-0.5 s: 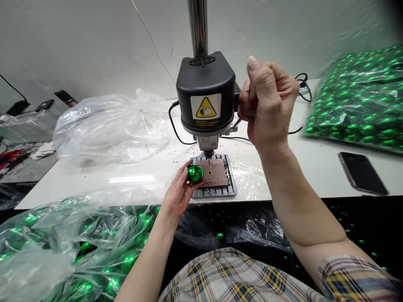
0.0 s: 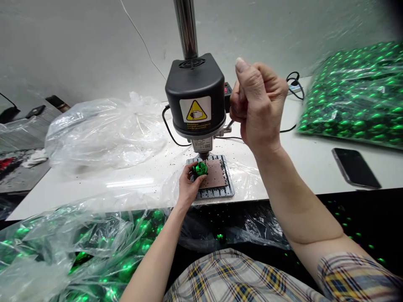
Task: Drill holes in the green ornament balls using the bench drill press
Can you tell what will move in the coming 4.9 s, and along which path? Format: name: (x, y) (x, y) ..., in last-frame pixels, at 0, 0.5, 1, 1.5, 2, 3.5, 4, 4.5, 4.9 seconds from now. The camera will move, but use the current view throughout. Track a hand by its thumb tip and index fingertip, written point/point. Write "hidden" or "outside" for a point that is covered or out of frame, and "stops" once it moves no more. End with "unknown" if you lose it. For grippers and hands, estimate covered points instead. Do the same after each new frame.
drill press feed lever: (234, 120) (233, 121) (233, 121) (230, 129) (231, 135) hidden hidden (226, 127) (227, 125)
green ornament ball: hidden hidden hidden hidden hidden hidden hidden (64, 258) (91, 226)
left hand: (206, 175)/(198, 164) (206, 171)/(197, 162) (213, 176)/(202, 164) (212, 177)/(203, 165) (213, 177)/(203, 165) (108, 245)/(111, 240) (114, 227)/(115, 230) (85, 241)/(75, 244) (109, 225)/(88, 215)
right hand: (235, 63)/(247, 100) (238, 61)/(248, 99) (236, 63)/(248, 100) (238, 97)/(247, 133) (234, 143)/(252, 159) unknown

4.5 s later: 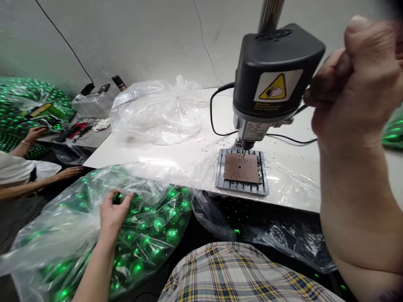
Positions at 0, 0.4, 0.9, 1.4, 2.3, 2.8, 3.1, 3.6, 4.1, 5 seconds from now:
drill press feed lever: (305, 107) (307, 105) (310, 103) (313, 102) (316, 100) (317, 99) (317, 102) (307, 116) (298, 129) hidden
green ornament ball: (118, 199) (146, 179) (212, 164) (223, 163) (240, 159) (242, 161) (242, 161) (243, 160) (242, 161) (128, 196)
left hand: (132, 192)/(125, 192) (156, 183)/(144, 170) (204, 157)/(211, 157) (217, 154)/(223, 157) (243, 166)/(236, 152) (249, 165)/(241, 153) (249, 166)/(240, 153) (248, 167)/(240, 153) (248, 167)/(240, 153) (125, 202)/(128, 197)
right hand: (359, 28)/(351, 76) (355, 27)/(348, 75) (363, 18)/(351, 71) (371, 8)/(349, 69) (360, 12)/(351, 69) (366, 9)/(353, 68) (371, 16)/(349, 78) (328, 109)/(329, 143) (291, 151)/(310, 169) unknown

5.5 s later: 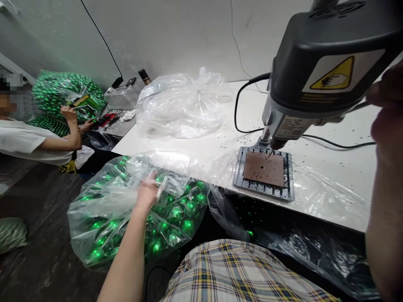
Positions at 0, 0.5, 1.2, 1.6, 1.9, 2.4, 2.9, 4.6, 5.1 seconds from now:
drill press feed lever: hidden hidden outside outside (396, 91) (377, 108) (359, 120) hidden (390, 90)
green ornament ball: hidden (217, 167) (259, 157) (265, 160) (266, 159) (266, 160) (266, 160) hidden hidden
green ornament ball: hidden hidden hidden hidden hidden hidden hidden (141, 188) (239, 158)
left hand: (168, 182)/(162, 178) (214, 163)/(215, 155) (265, 164)/(256, 150) (273, 168)/(266, 152) (272, 168)/(265, 150) (272, 168)/(266, 151) (272, 168)/(265, 150) (145, 190)/(146, 173) (237, 153)/(235, 152)

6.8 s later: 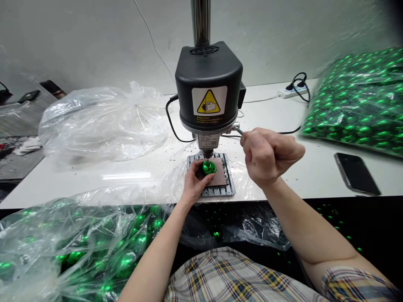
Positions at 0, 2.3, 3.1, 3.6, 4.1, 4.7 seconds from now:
drill press feed lever: (241, 133) (240, 123) (248, 116) (247, 116) (244, 127) (241, 135)
green ornament ball: hidden (143, 196) (203, 167) (208, 168) stops
left hand: (215, 174)/(206, 162) (129, 194)/(139, 182) (208, 175)/(201, 160) (213, 173)/(206, 160) stops
right hand: (247, 141)/(261, 162) (259, 59)/(263, 100) (262, 50)/(265, 96) (262, 49)/(265, 97) (257, 108)/(264, 141) (243, 150)/(259, 165)

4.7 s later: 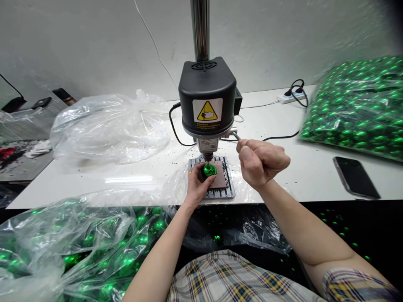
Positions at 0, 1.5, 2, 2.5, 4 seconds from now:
drill press feed lever: (238, 139) hidden hidden (236, 129) (239, 134)
green ornament ball: hidden hidden (72, 257) (159, 189) (210, 171)
left hand: (215, 175)/(206, 164) (93, 247)/(94, 242) (81, 258)/(83, 241) (152, 188)/(163, 184) (214, 178)/(206, 163)

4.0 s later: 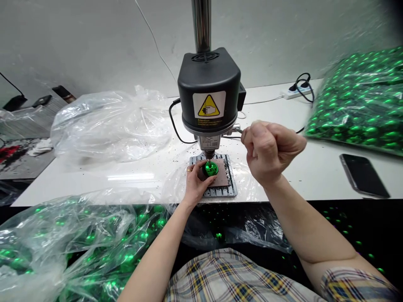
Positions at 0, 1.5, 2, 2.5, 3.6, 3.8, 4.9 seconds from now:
drill press feed lever: (242, 132) hidden hidden (240, 126) (245, 120) (244, 120) (239, 129)
green ornament ball: (211, 169) (88, 246) hidden hidden hidden hidden hidden
green ornament ball: hidden hidden (79, 246) (166, 193) (210, 168) stops
left hand: (215, 177)/(207, 162) (83, 251)/(88, 246) (87, 246)/(90, 237) (163, 191)/(166, 181) (212, 172)/(206, 159) (213, 176)/(207, 162) (215, 176)/(207, 163)

